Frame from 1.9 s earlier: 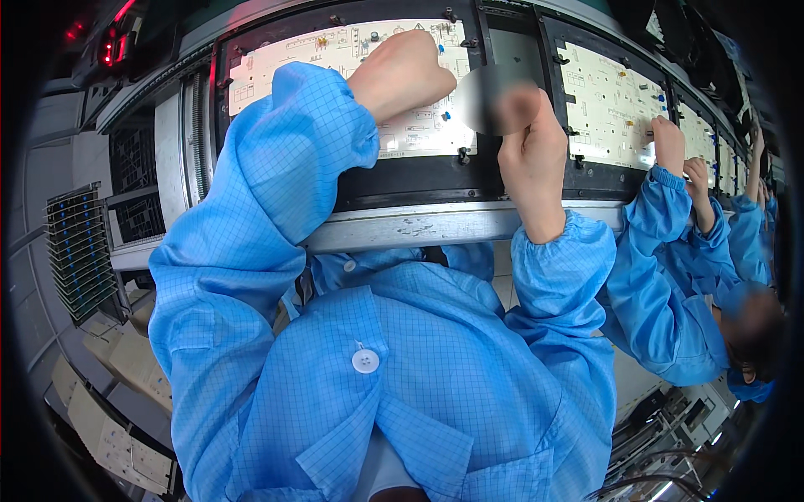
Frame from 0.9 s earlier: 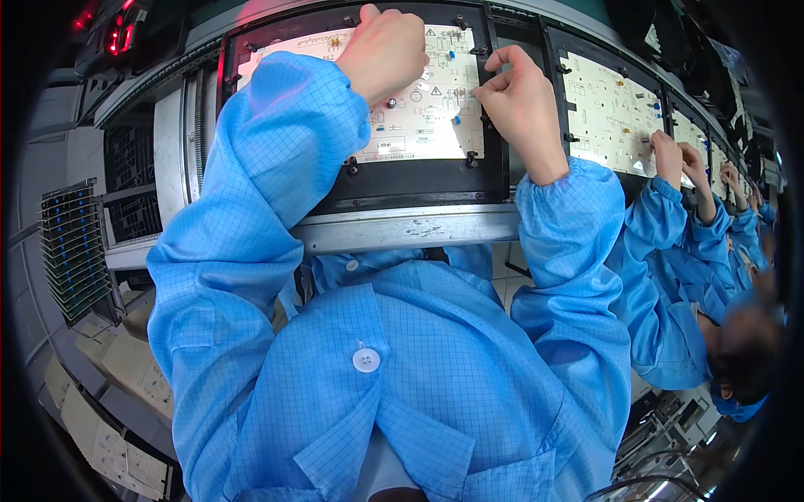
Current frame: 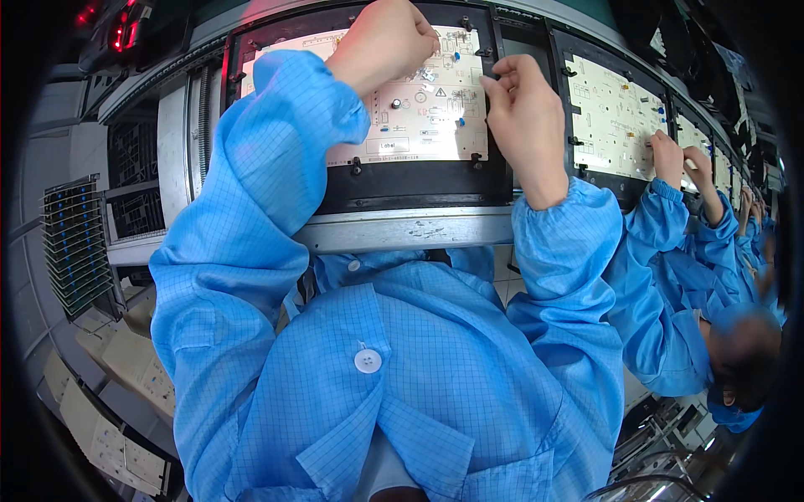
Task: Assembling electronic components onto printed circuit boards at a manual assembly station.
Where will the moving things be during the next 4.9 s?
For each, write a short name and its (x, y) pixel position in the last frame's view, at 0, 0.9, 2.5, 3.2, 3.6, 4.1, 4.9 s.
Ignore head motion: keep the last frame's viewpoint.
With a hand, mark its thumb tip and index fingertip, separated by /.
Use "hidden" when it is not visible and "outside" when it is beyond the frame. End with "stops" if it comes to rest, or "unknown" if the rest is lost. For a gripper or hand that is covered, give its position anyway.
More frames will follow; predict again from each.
left hand: (435, 44)/(424, 45) (429, 26)/(411, 32) (441, 85)/(441, 83) (440, 85)/(436, 84) (446, 93)/(444, 91) (401, 78)/(401, 51) (395, 54)/(393, 46)
right hand: (491, 83)/(500, 71) (523, 104)/(523, 98) (513, 168)/(517, 162) (514, 168)/(517, 164) (514, 169)/(518, 162) (458, 87)/(461, 69) (440, 73)/(431, 69)

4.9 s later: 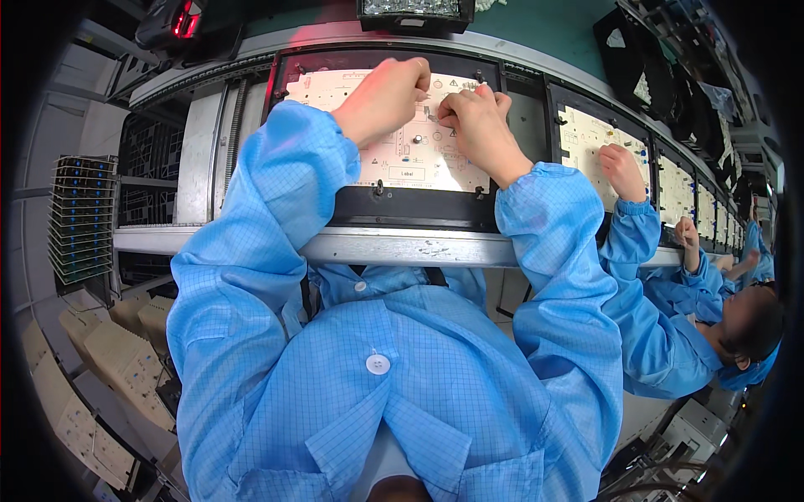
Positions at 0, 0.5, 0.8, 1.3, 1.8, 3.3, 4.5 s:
black carrier tray with cream circuit board: (387, 136) (387, 136) (387, 136) (387, 136) (387, 136) (402, 129) hidden
left hand: (420, 98)/(419, 92) outside (397, 84)/(395, 76) (422, 58)/(421, 51) (284, 100)/(285, 88) (261, 193)/(273, 172) (244, 471)/(253, 470)
right hand: (454, 119)/(446, 115) outside (424, 42)/(418, 37) (431, 123)/(433, 112) (441, 66)/(434, 60) (391, 37)/(395, 30) (164, 254)/(161, 260)

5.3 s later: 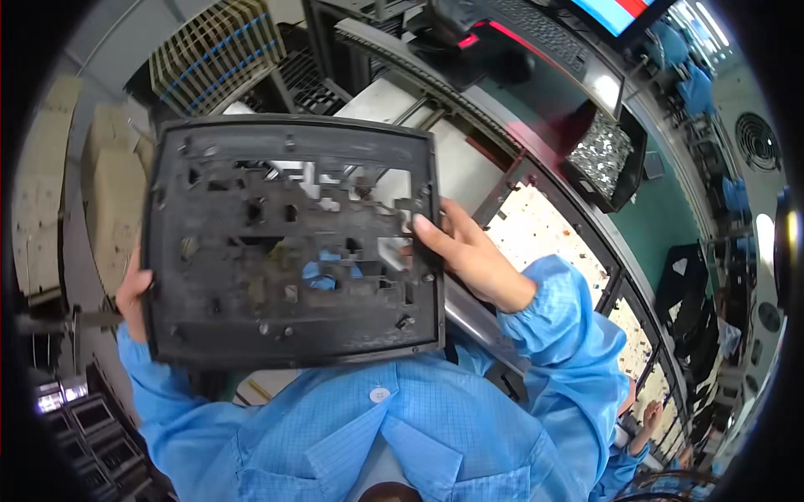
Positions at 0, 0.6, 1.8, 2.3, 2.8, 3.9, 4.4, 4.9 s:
black carrier tray with cutouts: (295, 241) (394, 146) hidden (416, 147) stops
left hand: (143, 273)/(163, 218) (327, 63)/(333, 77) unknown
right hand: (414, 221)/(414, 211) (472, 174)/(472, 176) (489, 258)/(513, 222) (502, 261)/(511, 235) (520, 266)/(518, 252) (488, 247)/(479, 236) (305, 244)/(284, 157) (501, 153)/(501, 124)

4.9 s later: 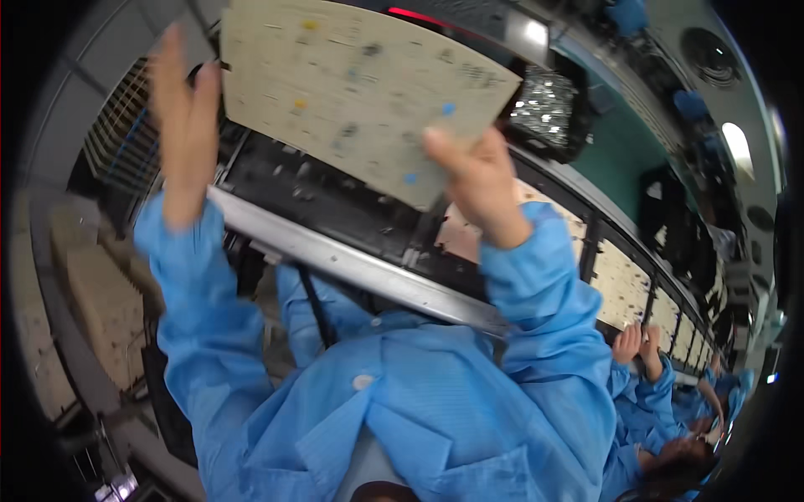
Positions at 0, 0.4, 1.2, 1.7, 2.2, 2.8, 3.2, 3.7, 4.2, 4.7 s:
cream printed circuit board: (358, 94) (342, 143) (339, 162) stops
left hand: (210, 76)/(180, 36) (277, 92)/(278, 73) (282, 124)/(288, 97) (350, 183)/(361, 150) (368, 241)/(372, 227) (366, 234)/(372, 231) (323, 189)/(334, 173) (294, 199)/(302, 196) (254, 174)/(253, 158) (258, 177)/(248, 171)
right hand: (421, 147)/(412, 116) (431, 144)/(440, 111) (422, 171)/(428, 138) (454, 165)/(450, 147) (446, 180)/(439, 164) (425, 222)/(416, 204) (432, 212)/(427, 196) (417, 212)/(416, 208) (428, 161)/(435, 152) (441, 155)/(437, 147)

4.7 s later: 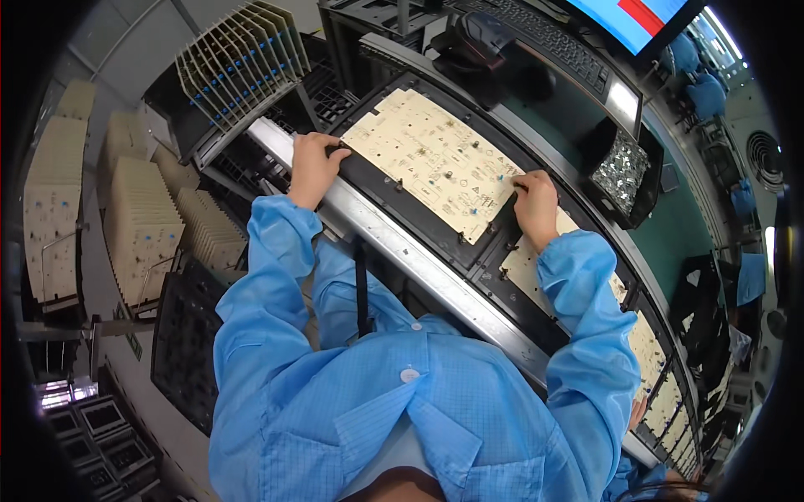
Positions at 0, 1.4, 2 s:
left hand: (343, 151)/(334, 143) (339, 138)/(346, 135) (381, 107)/(384, 103)
right hand: (518, 186)/(516, 177) (447, 128)/(456, 116) (422, 113)/(428, 110)

